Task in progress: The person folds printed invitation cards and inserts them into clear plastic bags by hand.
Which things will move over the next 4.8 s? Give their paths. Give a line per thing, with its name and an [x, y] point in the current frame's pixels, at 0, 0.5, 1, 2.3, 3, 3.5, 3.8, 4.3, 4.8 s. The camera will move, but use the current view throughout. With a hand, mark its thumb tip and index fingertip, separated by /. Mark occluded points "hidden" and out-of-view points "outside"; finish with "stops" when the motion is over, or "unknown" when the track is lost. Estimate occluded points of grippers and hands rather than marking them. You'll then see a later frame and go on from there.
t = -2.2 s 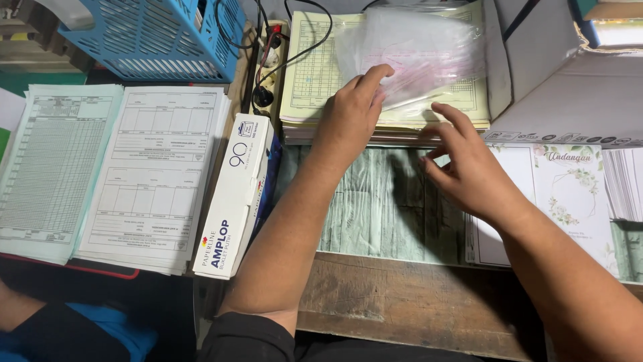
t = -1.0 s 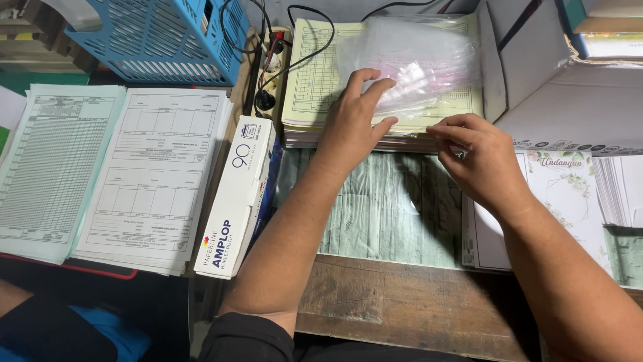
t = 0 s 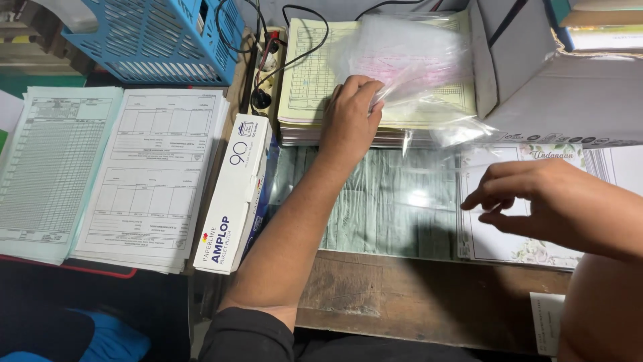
clear plastic bag: [442, 146] [483, 147] [534, 88] [468, 318] [451, 312] [433, 156] [426, 93] [403, 62] [399, 82]
clear plastic bag: hidden hidden [387, 202] [375, 189] [397, 56] [382, 64] hidden hidden hidden
left hand: [380, 105]/[382, 87] [387, 122]/[390, 87] [393, 131]/[404, 89] [434, 332]/[466, 318] [427, 309]/[451, 293] [399, 165]/[410, 153] [402, 107]/[396, 53] [393, 119]/[387, 95] [415, 109]/[381, 73]
right hand: [487, 223]/[468, 219] [540, 169]/[534, 163] outside [382, 208]/[374, 181] [433, 68]/[435, 37] [434, 76]/[429, 57] [430, 128]/[425, 64] [440, 40]/[453, 4] [479, 156]/[473, 147]

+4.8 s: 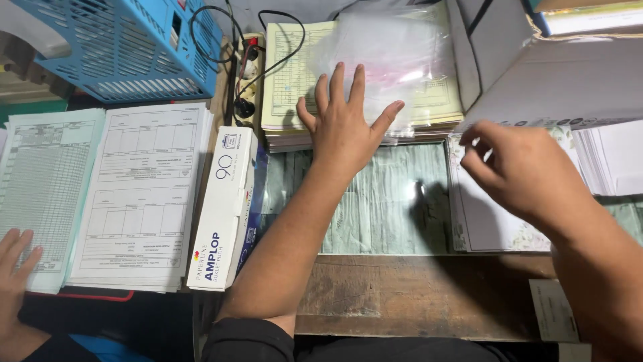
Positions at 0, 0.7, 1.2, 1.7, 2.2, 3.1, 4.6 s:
floral invitation card: [492, 209] [492, 209] [492, 209] [518, 190] [509, 193] [387, 212] [374, 215]
left hand: [398, 105]/[362, 71] [484, 259]/[443, 232] [487, 253]/[446, 229] [397, 278]/[368, 258] [386, 249]/[371, 231] [349, 188]/[337, 164] [387, 255]/[379, 191]
right hand: [465, 147]/[459, 138] [589, 220]/[605, 217] [563, 227]/[586, 223] [505, 266]/[504, 212] [563, 239]/[550, 233] [463, 217]/[448, 211] [419, 235]/[393, 205]

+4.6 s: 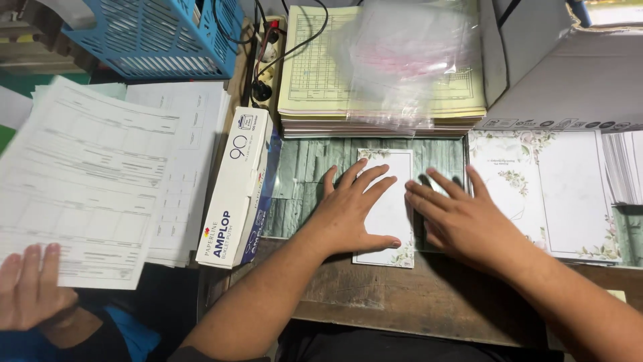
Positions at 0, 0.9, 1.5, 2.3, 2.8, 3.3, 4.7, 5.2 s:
left hand: [397, 250]/[393, 184] [402, 245]/[395, 180] [396, 240]/[394, 181] [399, 230]/[392, 180] [405, 248]/[393, 193] stops
right hand: [430, 232]/[406, 200] [435, 282]/[416, 263] [431, 224]/[428, 213] [424, 283]/[409, 260] [411, 213]/[414, 172] [416, 296]/[411, 244] [438, 76]/[433, 43] [434, 69]/[436, 37]

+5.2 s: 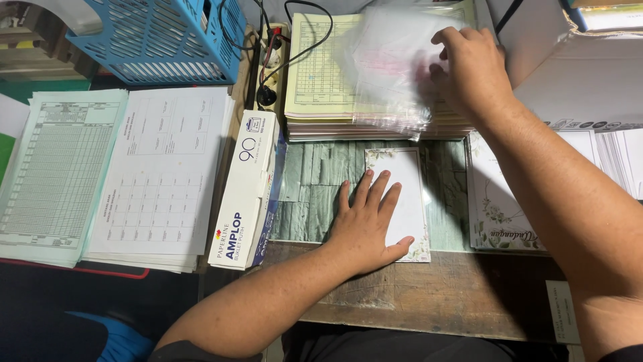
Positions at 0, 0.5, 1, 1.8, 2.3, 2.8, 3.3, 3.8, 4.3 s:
floral invitation card: [401, 205] [401, 205] [401, 205] [401, 205] [401, 205] [401, 205] [401, 205] [399, 218] [413, 246]
clear plastic bag: [397, 72] [395, 77] [403, 81] [459, 152] [405, 231] [411, 206] [395, 201] [394, 223] [389, 229]
left hand: [412, 240]/[398, 185] [409, 240]/[395, 188] [411, 240]/[396, 189] [391, 197]/[387, 183] [399, 225]/[409, 204] [360, 180]/[370, 148] [379, 178]/[371, 168] [386, 189]/[375, 165] [385, 190]/[376, 168]
right hand: [436, 70]/[437, 39] [404, 128]/[402, 119] [420, 119]/[418, 113] [542, 116]/[544, 108] [484, 173]/[482, 145] [427, 182]/[435, 171] [424, 164]/[412, 153] [405, 214]/[399, 157] [433, 220]/[429, 175]

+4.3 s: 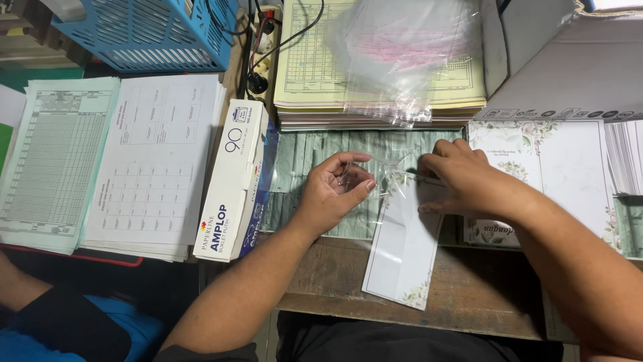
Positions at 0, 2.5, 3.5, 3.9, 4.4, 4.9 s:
floral invitation card: [405, 239] [514, 115] [495, 132] [486, 143] [456, 152] [426, 161]
clear plastic bag: [382, 221] [374, 238] [376, 239] [376, 239] [380, 236] [379, 227]
left hand: [376, 182]/[368, 159] [389, 202]/[389, 183] [385, 194]/[387, 172] [388, 196]/[387, 172] [389, 194]/[388, 172] [383, 189]/[379, 163]
right hand: [427, 213]/[425, 166] [592, 99]/[610, 111] [561, 106]/[580, 48] [550, 117]/[552, 61] [507, 132]/[501, 82] [474, 139]/[468, 99]

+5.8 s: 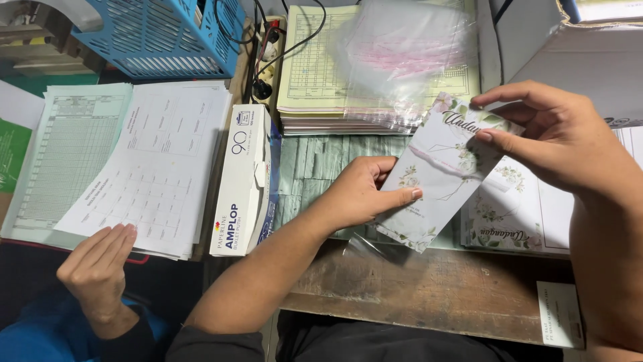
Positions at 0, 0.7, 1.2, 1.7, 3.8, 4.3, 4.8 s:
floral invitation card: [444, 173] [407, 228] [423, 187] [437, 182] hidden hidden hidden
clear plastic bag: [412, 213] [407, 228] [423, 187] [437, 182] hidden hidden hidden
thin adhesive backing strip: hidden [441, 173] [492, 123] [504, 89] hidden hidden hidden
left hand: [417, 196]/[420, 182] [411, 182]/[411, 166] [401, 185]/[399, 169] [405, 189]/[403, 178] [415, 195]/[419, 181] [413, 200]/[418, 186] [418, 202]/[422, 196]
right hand: [483, 138]/[476, 107] [437, 191]/[418, 174] [484, 146]/[481, 137] [499, 127]/[506, 119] unknown

